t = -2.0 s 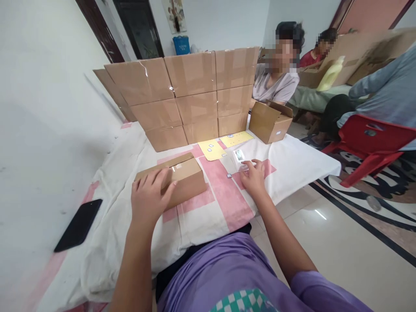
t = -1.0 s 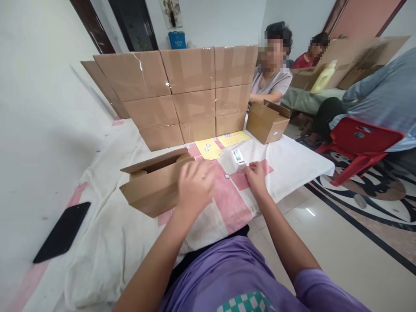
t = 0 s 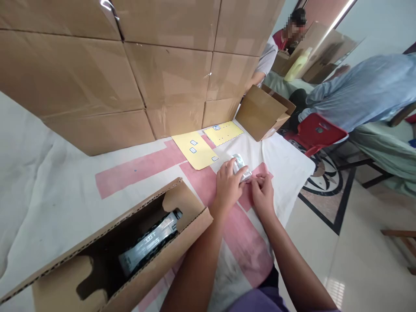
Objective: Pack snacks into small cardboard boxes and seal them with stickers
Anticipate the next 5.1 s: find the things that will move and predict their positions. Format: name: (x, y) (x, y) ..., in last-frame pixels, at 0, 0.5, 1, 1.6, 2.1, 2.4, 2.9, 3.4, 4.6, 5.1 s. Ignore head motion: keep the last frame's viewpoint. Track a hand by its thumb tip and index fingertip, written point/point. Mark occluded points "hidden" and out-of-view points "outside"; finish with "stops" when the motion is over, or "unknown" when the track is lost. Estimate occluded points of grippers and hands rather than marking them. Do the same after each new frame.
left hand: (242, 180)/(247, 168) (246, 178)/(253, 176) (244, 180)/(250, 183) (255, 181)/(261, 185) (261, 187)/(261, 189) (256, 185)/(259, 187) (264, 189)/(268, 191) (242, 183)/(252, 175) (245, 178)/(252, 180) (244, 178)/(250, 178)
right hand: (253, 180)/(254, 179) (255, 178)/(256, 178) (260, 177)/(260, 177) (258, 177)/(256, 173) (261, 177)/(258, 173) (258, 176)/(255, 172) (260, 176)/(256, 171) (260, 178)/(257, 174) (260, 178)/(255, 177) (256, 180)/(250, 178)

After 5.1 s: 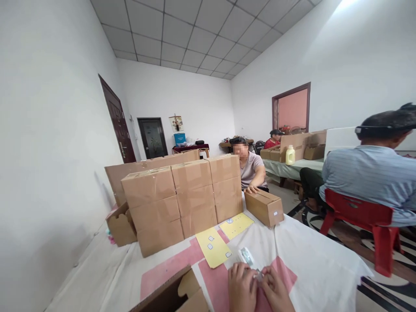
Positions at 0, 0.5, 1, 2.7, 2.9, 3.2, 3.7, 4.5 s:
small cardboard box: (176, 295) (176, 295) (176, 295) (176, 295) (176, 295) outside (191, 295) outside
small piece of clear tape: hidden hidden hidden hidden hidden (184, 255) (179, 266) (189, 297)
left hand: (253, 277)/(257, 276) (256, 277)/(258, 273) (256, 278)/(258, 275) (256, 271)/(259, 262) (240, 279)/(241, 262) (158, 309)/(155, 276) (173, 291)/(172, 275) outside/(179, 277)

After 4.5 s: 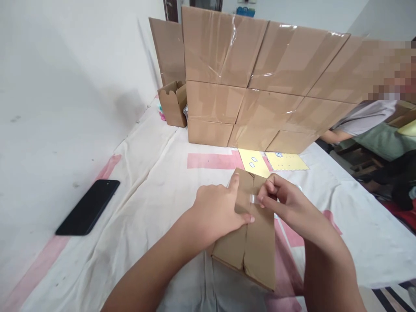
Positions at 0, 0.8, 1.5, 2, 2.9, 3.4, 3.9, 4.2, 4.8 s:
small cardboard box: (247, 227) (242, 226) (242, 227) (241, 227) (241, 246) (326, 208) (382, 183) (338, 147) (369, 167)
small piece of clear tape: (254, 199) (246, 203) (247, 204) (256, 202) (253, 221) hidden hidden hidden hidden
left hand: (251, 215)/(237, 177) (255, 221)/(242, 178) (258, 224)/(243, 180) (261, 223)/(244, 172) (269, 259)/(266, 183) (264, 205)/(268, 184) (244, 184)/(254, 184) (243, 186)/(254, 185) (243, 187)/(253, 187)
right hand: (257, 194)/(274, 195) (252, 202)/(264, 203) (245, 202)/(261, 200) (270, 205)/(292, 205) (279, 242)/(254, 206) unknown

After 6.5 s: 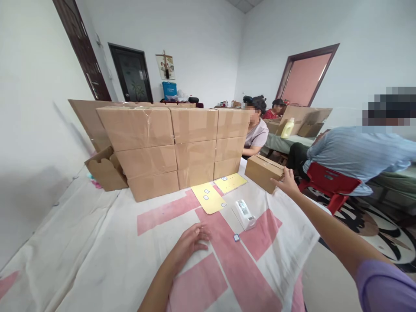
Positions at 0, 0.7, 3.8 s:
small cardboard box: (265, 173) (253, 159) (253, 159)
left hand: (201, 229)/(208, 226) (202, 225)/(208, 233) (80, 178)/(87, 178)
right hand: (272, 177)/(284, 168) (212, 186)/(212, 179) (105, 185)/(123, 172)

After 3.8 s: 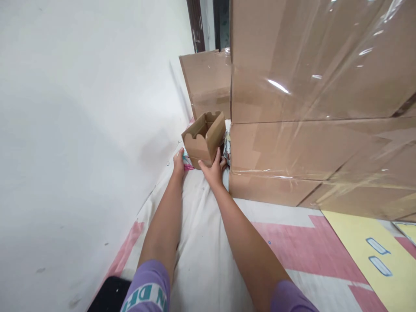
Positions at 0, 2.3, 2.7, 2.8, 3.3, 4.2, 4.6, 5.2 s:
pink and teal snack packet: (187, 161) outside hidden hidden hidden hidden hidden hidden
left hand: (183, 146)/(187, 147) outside unknown

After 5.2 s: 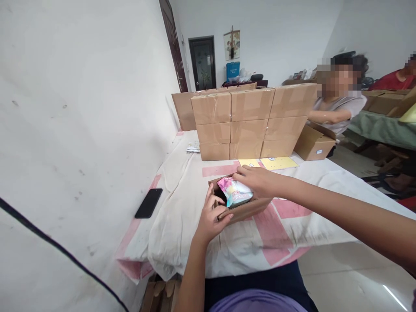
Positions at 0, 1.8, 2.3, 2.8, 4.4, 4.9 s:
small cardboard box: (240, 201) (233, 195) (235, 197) (240, 203) (240, 199) (243, 203)
pink and teal snack packet: (234, 191) hidden (225, 203) (227, 203) hidden (247, 195)
left hand: (230, 213)/(229, 214) (222, 217)/(226, 216) (222, 216)/(225, 216) (224, 216)/(224, 217) (231, 214)/(230, 192) unknown

